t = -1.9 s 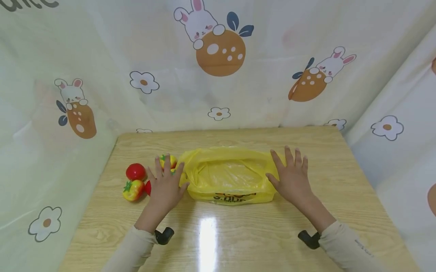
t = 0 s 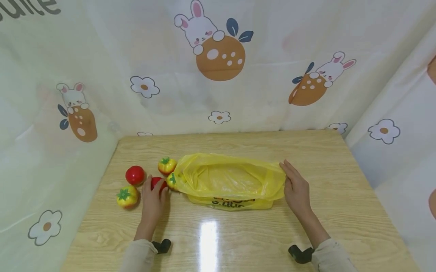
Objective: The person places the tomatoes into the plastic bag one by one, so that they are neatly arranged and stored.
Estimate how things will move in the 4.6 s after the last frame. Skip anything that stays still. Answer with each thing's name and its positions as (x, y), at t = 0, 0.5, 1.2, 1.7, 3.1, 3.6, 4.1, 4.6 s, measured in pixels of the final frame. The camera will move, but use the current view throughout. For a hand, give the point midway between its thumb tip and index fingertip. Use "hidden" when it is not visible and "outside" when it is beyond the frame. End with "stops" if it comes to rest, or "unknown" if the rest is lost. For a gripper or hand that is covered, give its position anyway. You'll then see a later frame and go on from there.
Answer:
red tomato: (158, 186) (158, 183) (164, 171) (210, 172) (219, 184) stops
left hand: (175, 182) (170, 178) (175, 170) (220, 173) (231, 180) (190, 179) (139, 188) (141, 188)

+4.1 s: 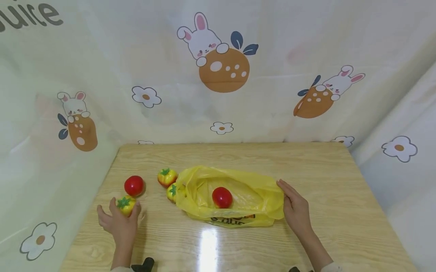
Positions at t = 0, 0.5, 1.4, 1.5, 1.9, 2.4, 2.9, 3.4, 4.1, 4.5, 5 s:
yellow-red tomato with green stem: (127, 206) (128, 205) (129, 194) (134, 188) (149, 176) (155, 173) (176, 171) (199, 179) (206, 192) stops
left hand: (138, 199) (140, 198) (141, 187) (145, 182) (161, 172) (166, 168) (188, 168) (212, 176) (219, 187) (220, 185) (189, 184)

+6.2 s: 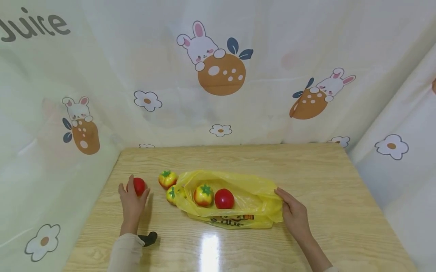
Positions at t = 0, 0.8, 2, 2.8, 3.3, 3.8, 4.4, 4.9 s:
red tomato with yellow end: (137, 187) (139, 188) (176, 168) (215, 188) (218, 191) (219, 184) stops
left hand: (151, 181) (153, 184) (192, 172) (228, 192) (227, 190) (212, 183) (169, 175) (180, 174)

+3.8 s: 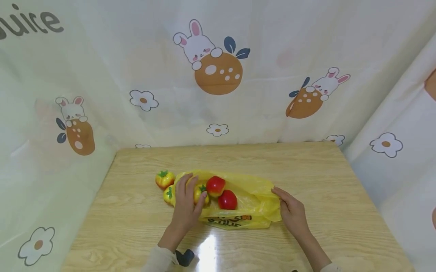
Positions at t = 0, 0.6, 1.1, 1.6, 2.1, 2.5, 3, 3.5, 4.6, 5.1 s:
yellow-red tomato with green stem: (165, 179) (165, 179) (167, 179) (167, 179) (167, 177) (158, 170) (172, 159) (188, 160) (217, 187) (213, 193)
left hand: (209, 182) (166, 175) (177, 175) (177, 174) (179, 171) (170, 165) (184, 158) (201, 162) (229, 190) (228, 190)

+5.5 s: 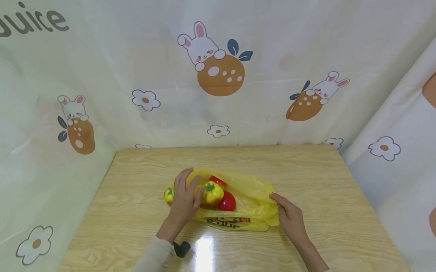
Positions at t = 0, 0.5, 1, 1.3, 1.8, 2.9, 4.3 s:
yellow-red tomato with green stem: (171, 196) (171, 196) (174, 196) (174, 197) (163, 194) (159, 169) (223, 185)
left hand: (209, 180) (177, 185) (182, 189) (185, 192) (176, 190) (169, 165) (238, 186)

